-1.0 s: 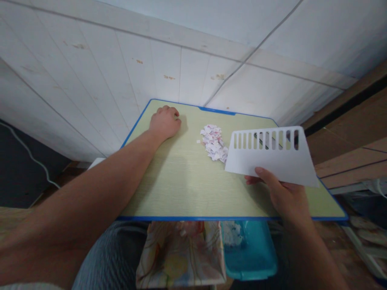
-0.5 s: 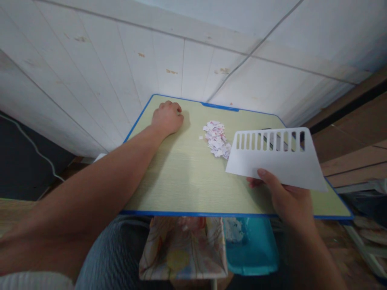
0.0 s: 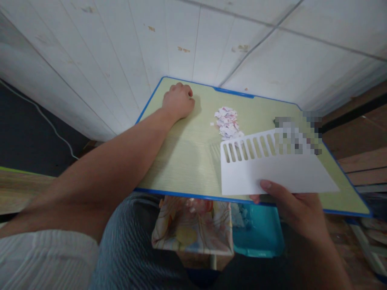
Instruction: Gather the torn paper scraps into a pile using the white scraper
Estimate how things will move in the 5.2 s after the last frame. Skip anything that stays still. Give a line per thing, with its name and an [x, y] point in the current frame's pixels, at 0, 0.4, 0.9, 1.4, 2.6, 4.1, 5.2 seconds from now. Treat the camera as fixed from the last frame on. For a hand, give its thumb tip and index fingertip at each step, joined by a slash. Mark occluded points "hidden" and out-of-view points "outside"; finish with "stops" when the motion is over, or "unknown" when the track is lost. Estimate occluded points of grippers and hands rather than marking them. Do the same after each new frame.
white slotted plastic scraper: [273, 164] [271, 163] [287, 150] [241, 96] [309, 112] [297, 132] [295, 141]
pile of torn paper scraps: [227, 125] [227, 125] [227, 125] [231, 131] [237, 131] stops
right hand: [256, 176]/[261, 195] [255, 179]/[259, 189] [273, 162]/[271, 171] [229, 109]/[232, 112] [292, 123]/[297, 127] [269, 147]/[270, 160] [271, 153]/[269, 166]

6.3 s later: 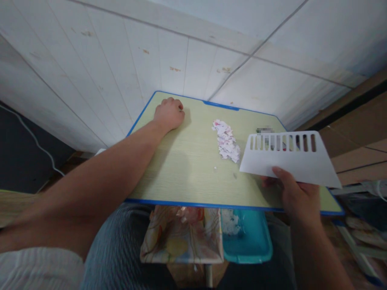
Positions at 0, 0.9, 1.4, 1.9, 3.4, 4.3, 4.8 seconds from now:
white slotted plastic scraper: [287, 157] [288, 158] [290, 161] [289, 163] [290, 162] [261, 167] [255, 169]
left hand: [179, 112]/[183, 110] [179, 113]/[183, 109] [179, 113]/[182, 110] [180, 113]/[183, 110] [181, 112]/[181, 110] [192, 109]/[184, 114] [192, 111]/[185, 109]
right hand: [270, 167]/[272, 176] [269, 167]/[269, 175] [271, 165]/[269, 179] [274, 172]/[279, 177] [278, 174]/[287, 168] [246, 180]/[252, 192] [243, 184]/[250, 194]

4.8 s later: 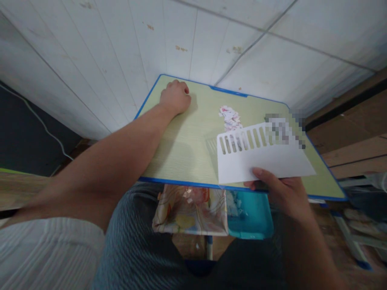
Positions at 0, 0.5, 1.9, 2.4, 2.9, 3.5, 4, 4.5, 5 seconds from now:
white slotted plastic scraper: [261, 153] [276, 136] [296, 141] [282, 143] [270, 144] [268, 148] [259, 148] [251, 149] [250, 149]
left hand: [197, 96]/[190, 93] [189, 100]/[191, 93] [198, 97]/[191, 95] [200, 96]/[191, 95] [200, 97]/[191, 95] [201, 97]/[192, 95] [184, 99]/[184, 97] [177, 119]/[176, 114] [178, 119]/[177, 114]
right hand: [248, 166]/[254, 177] [258, 149]/[265, 151] [275, 150]/[289, 148] unknown

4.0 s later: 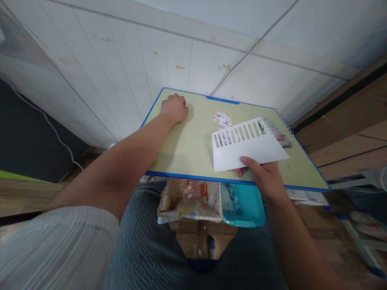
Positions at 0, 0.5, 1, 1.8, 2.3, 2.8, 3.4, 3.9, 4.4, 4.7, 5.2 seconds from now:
white slotted plastic scraper: [247, 146] [241, 147] [239, 147] [260, 102] [256, 109] [255, 114] [237, 114] [238, 110] [238, 111] stops
pile of torn paper scraps: [224, 126] [224, 126] [224, 126] [224, 126] [224, 126] [224, 126] [218, 133] [220, 134] [221, 133] [219, 136] [218, 123]
left hand: [184, 108]/[184, 106] [178, 125]/[177, 121] [179, 124]/[177, 120] [184, 109]/[184, 107] [185, 109]/[187, 108] stops
right hand: [236, 157]/[241, 168] [233, 158]/[237, 158] [232, 159]/[236, 159] [251, 110]/[256, 120] [249, 117]/[252, 125] [248, 121]/[253, 127] [234, 120]/[237, 126] [229, 119]/[233, 128] [227, 123]/[235, 134] [222, 124]/[232, 137] [221, 126]/[231, 139]

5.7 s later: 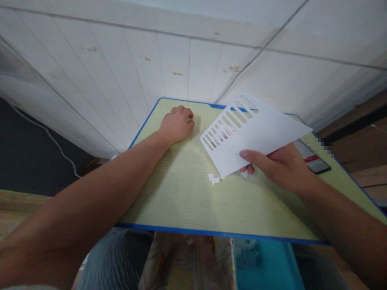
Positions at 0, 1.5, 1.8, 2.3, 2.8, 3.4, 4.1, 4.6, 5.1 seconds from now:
white slotted plastic scraper: [250, 133] [245, 163] [247, 183] [248, 175] [252, 141] [257, 135] [256, 140] [254, 139] [259, 132]
right hand: [233, 153]/[248, 169] [248, 190]/[251, 173] [260, 206]/[259, 187] [262, 202]/[255, 186] [252, 170]/[260, 167] [240, 159]/[253, 171] [241, 170]/[255, 173] [239, 168]/[255, 168] [241, 161]/[254, 163]

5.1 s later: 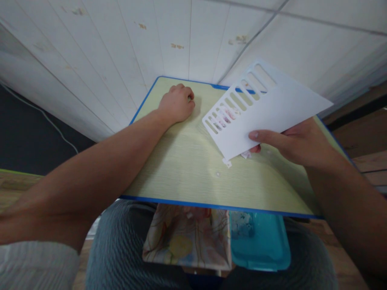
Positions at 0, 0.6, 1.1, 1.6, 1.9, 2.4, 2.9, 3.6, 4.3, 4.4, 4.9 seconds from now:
white slotted plastic scraper: [261, 109] [249, 119] [231, 140] [243, 127] [264, 110] [262, 111] [244, 145] [244, 154] [257, 112] [259, 110] [244, 150]
right hand: [241, 140]/[253, 143] [234, 149]/[248, 153] [225, 171]/[236, 172] [232, 154]/[244, 157] [244, 133]/[259, 134] [242, 138]/[255, 142] [245, 161]/[252, 159] [252, 172]/[252, 168] [244, 136]/[254, 141] [243, 135]/[255, 142] [251, 168]/[252, 164]

